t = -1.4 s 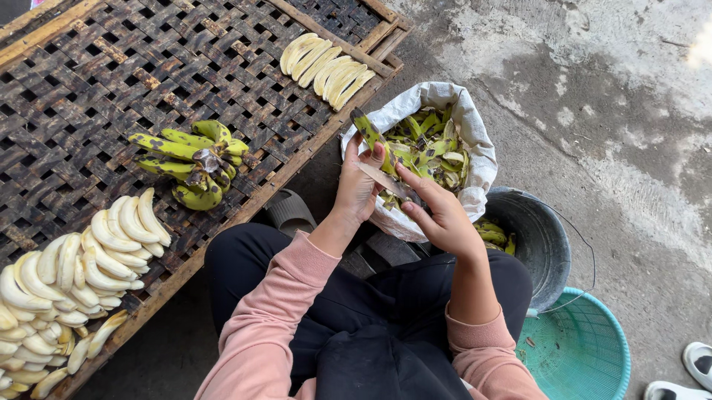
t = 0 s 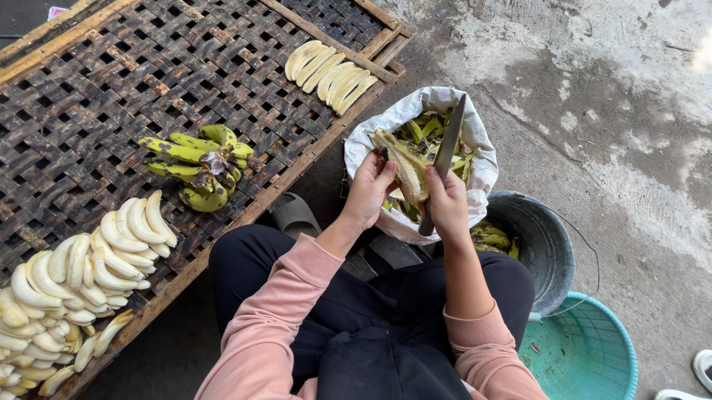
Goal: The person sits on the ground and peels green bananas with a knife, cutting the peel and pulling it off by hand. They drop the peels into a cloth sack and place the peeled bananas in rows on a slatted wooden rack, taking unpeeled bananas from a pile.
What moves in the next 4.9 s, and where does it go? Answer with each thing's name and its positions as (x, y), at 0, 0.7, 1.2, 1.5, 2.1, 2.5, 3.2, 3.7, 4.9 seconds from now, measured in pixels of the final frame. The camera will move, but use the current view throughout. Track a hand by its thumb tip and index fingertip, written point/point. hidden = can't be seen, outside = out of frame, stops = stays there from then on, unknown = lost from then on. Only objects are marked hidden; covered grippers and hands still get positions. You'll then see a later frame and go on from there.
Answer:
kitchen knife: (447, 150) (464, 150) (505, 147) (441, 150) (448, 150) (437, 152) (467, 154) (350, 206) (353, 175)
small banana: (403, 164) (418, 179) (384, 163) (412, 174) (389, 170) (404, 180) (409, 172) (345, 169) (368, 189)
left hand: (393, 161)/(398, 149) (405, 171)/(412, 159) (385, 156)/(391, 147) (413, 178)/(410, 158) (384, 159)/(394, 147) (401, 171)/(410, 164) (382, 157)/(390, 153) (312, 140)/(327, 135) (344, 151)/(359, 147)
right hand: (429, 170)/(418, 169) (439, 167)/(430, 165) (473, 154)/(465, 155) (417, 173)/(424, 169) (424, 177)/(437, 158) (425, 176)/(426, 171) (418, 179)/(428, 165) (370, 222)/(364, 188) (379, 203)/(371, 170)

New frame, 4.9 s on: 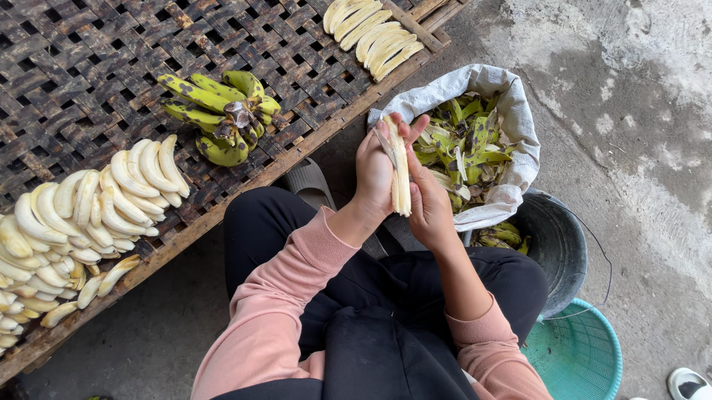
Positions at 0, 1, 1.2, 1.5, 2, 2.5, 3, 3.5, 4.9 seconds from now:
kitchen knife: (388, 150) (523, 131) (542, 137) (541, 140) (540, 142) (539, 143) (538, 138) (540, 132) (510, 123)
small banana: (398, 167) (372, 31) outside outside outside outside stops
green spotted banana: (194, 116) (194, 116) (194, 116) (194, 116) (194, 116) (194, 116) (194, 116) (194, 116) (346, 41)
left hand: (382, 122)/(399, 120) (387, 33)/(388, 19) outside outside outside outside outside (265, 16)/(247, 0) (356, 56)/(357, 67)
right hand: (411, 183)/(408, 147) (516, 151)/(550, 125) (534, 156)/(569, 133) (533, 161)/(567, 140) (531, 161)/(567, 142) (531, 161)/(562, 145) (530, 159)/(561, 142) (532, 159)/(561, 143) (504, 153)/(526, 128)

